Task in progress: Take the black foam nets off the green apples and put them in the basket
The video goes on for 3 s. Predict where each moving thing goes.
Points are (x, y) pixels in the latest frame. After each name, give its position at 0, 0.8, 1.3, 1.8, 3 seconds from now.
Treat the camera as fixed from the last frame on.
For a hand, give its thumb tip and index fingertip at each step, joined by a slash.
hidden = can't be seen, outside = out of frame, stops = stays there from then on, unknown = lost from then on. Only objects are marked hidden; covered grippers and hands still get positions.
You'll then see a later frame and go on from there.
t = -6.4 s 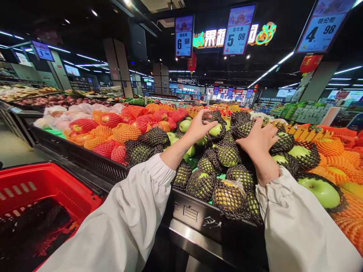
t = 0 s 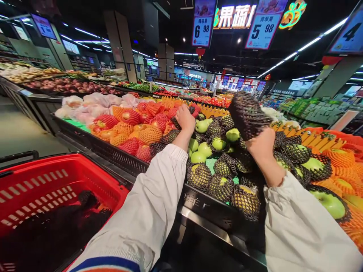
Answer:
bunch of black foam nets: (248, 116) (228, 136) (243, 128) (244, 128) (246, 123)
green apple: hidden (208, 126) (212, 113) (219, 120) (224, 129)
left hand: (188, 114)/(188, 110) (203, 133)/(204, 122) (214, 111)/(207, 105) (223, 125)/(214, 112) (225, 121)/(228, 122)
right hand: (244, 130)/(239, 127) (241, 138)/(240, 131) (251, 135)/(257, 131) (243, 134)/(248, 131) (222, 147)/(220, 146)

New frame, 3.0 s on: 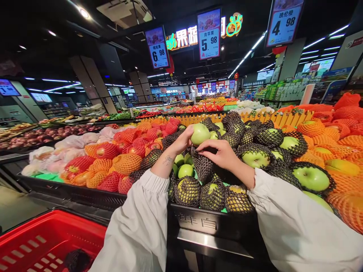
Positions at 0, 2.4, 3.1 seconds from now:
green apple: (199, 134) (197, 152) (205, 142)
black foam net: (203, 163) (197, 155) (204, 146)
left hand: (195, 128)/(202, 126) (190, 138)/(200, 138) (198, 137)/(194, 140)
right hand: (199, 153)/(197, 153) (200, 152)/(206, 140) (203, 149)/(208, 135)

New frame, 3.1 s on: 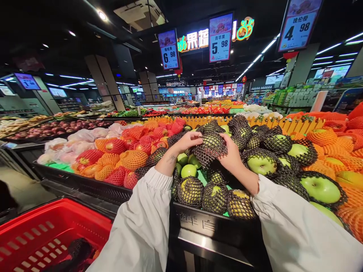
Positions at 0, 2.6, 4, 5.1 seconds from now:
green apple: (211, 144) (189, 129) (185, 134) (180, 133)
black foam net: (209, 148) (189, 130) (185, 135) (180, 133)
left hand: (205, 139)/(200, 142) (194, 122)/(188, 125) (182, 128)/(182, 132) (208, 140)/(203, 139)
right hand: (208, 151)/(214, 137) (218, 136)/(222, 126) (214, 138)/(217, 130) (215, 148)/(215, 138)

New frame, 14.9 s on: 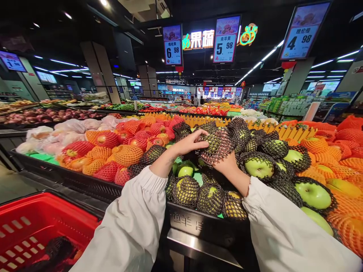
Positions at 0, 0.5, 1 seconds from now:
black foam net: (217, 146) (206, 137) (204, 136)
green apple: (213, 144) (204, 137) (203, 136)
left hand: (210, 145)/(210, 139) (196, 128)/(198, 134) (196, 125)/(200, 131)

